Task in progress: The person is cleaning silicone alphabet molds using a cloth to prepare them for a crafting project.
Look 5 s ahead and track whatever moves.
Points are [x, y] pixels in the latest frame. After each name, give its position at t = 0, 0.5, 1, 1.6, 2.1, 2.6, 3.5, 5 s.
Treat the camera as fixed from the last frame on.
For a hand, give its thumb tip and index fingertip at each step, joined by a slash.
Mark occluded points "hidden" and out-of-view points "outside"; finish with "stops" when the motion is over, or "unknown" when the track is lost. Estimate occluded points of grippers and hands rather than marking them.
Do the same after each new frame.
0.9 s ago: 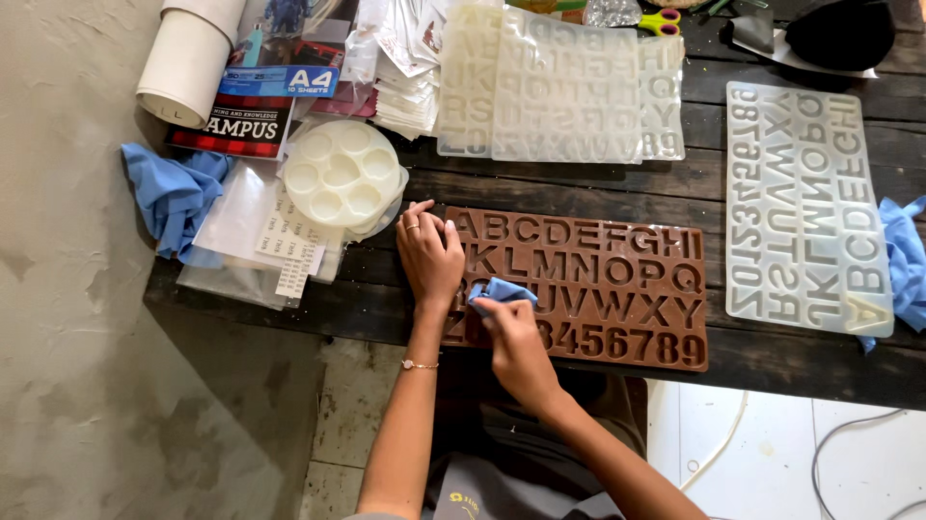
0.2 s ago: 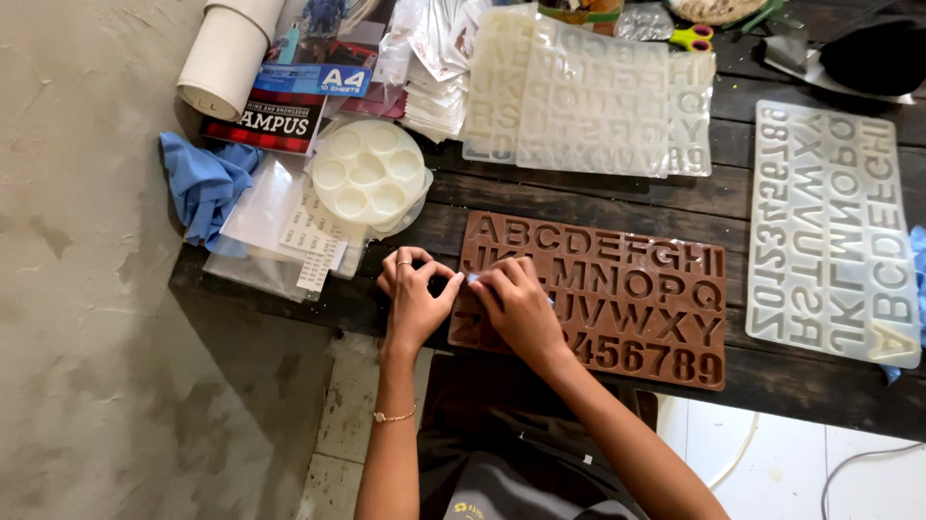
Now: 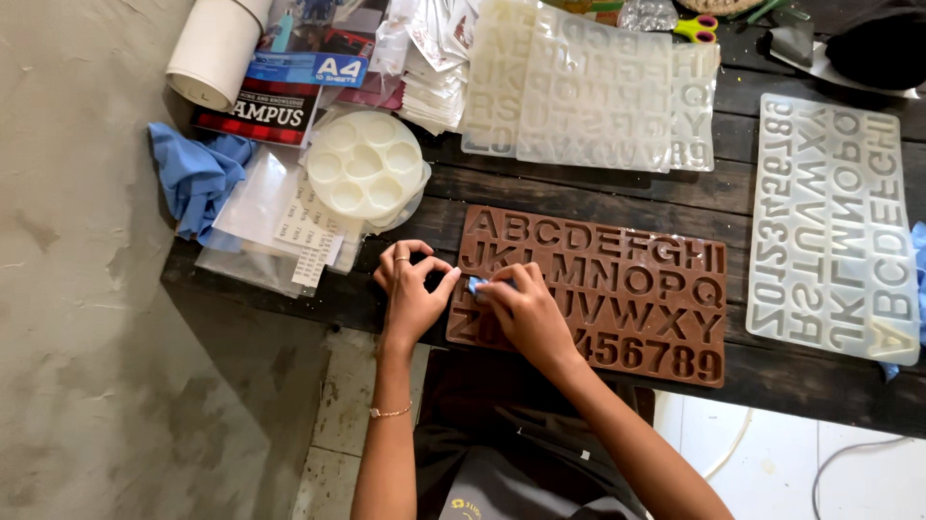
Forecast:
small blue cloth: [479, 286] [470, 278] [506, 295] [496, 293] [484, 334] [589, 344] [783, 378] [723, 365]
right hand: [487, 300]/[481, 292] [487, 290]/[484, 285] [482, 293]/[484, 292] [462, 297]/[467, 302] [493, 339]/[497, 343] [595, 361]/[594, 368] [784, 368]/[784, 361] [733, 383]/[703, 363]

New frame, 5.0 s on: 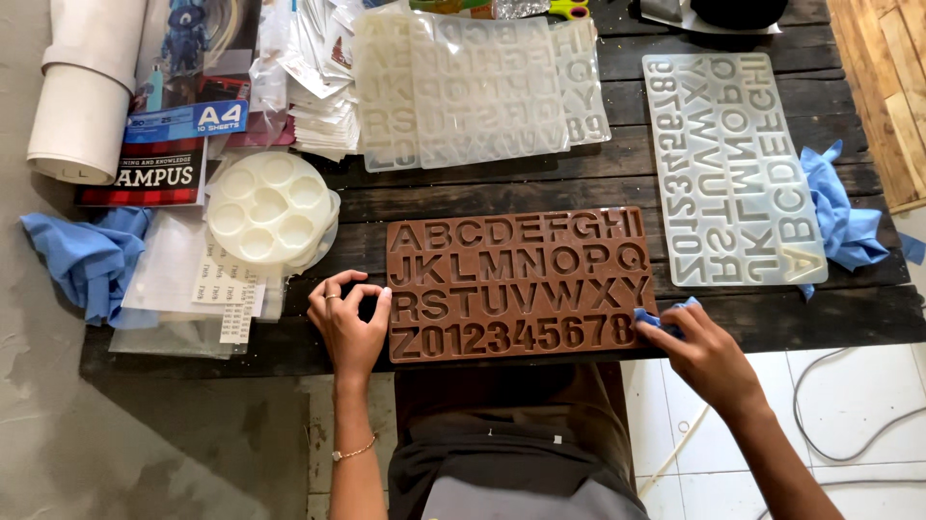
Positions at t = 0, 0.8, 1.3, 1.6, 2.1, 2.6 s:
small blue cloth: [660, 319] [661, 333] [642, 347] [628, 352] [682, 296] [653, 330]
right hand: [673, 334]/[641, 322] [658, 348]/[655, 337] [640, 337]/[633, 342] [613, 330]/[608, 334] [706, 305]/[710, 311] [656, 330]/[657, 315]

